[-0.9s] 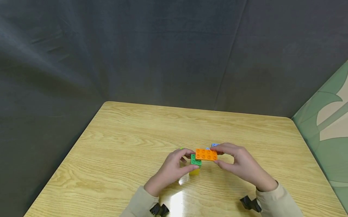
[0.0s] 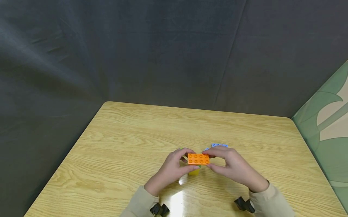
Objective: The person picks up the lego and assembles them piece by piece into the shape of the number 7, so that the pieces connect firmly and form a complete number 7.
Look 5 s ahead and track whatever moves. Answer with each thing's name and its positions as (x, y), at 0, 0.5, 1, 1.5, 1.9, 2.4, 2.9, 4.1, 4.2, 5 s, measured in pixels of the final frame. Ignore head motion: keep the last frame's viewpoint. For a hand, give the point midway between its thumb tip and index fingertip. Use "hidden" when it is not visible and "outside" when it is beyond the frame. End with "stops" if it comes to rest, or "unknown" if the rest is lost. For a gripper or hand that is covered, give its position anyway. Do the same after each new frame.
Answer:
orange 2x4 lego plate: (198, 159) (195, 158) (194, 159) (192, 159) stops

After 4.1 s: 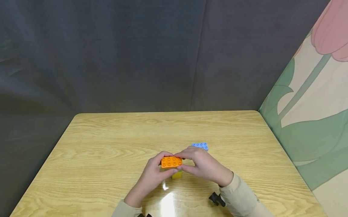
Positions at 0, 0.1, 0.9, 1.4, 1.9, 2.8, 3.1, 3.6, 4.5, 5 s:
left hand: (181, 164) (181, 164) (182, 162) (181, 162) (181, 162) (181, 163) (182, 163) (182, 163) (177, 163) (170, 161)

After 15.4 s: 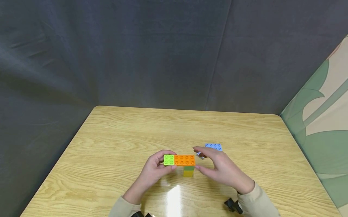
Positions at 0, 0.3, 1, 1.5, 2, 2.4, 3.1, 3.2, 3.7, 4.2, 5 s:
light blue 2x4 lego brick: (214, 146) (214, 146) (214, 146) (214, 146) (214, 146) (214, 146) (214, 148) (214, 148) (215, 146) (212, 144) (202, 146)
right hand: (198, 158) (204, 154) (215, 149) (220, 147) (221, 146) (221, 147) (222, 148) (222, 149) (224, 147) (222, 146) (213, 148)

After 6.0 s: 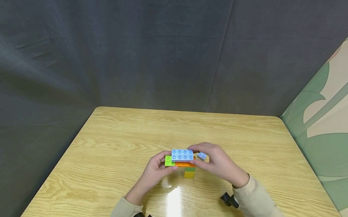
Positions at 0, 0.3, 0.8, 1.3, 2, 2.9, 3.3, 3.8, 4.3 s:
light blue 2x4 lego brick: (183, 156) (179, 157) (177, 157) stops
right hand: (192, 157) (189, 158) (187, 159) stops

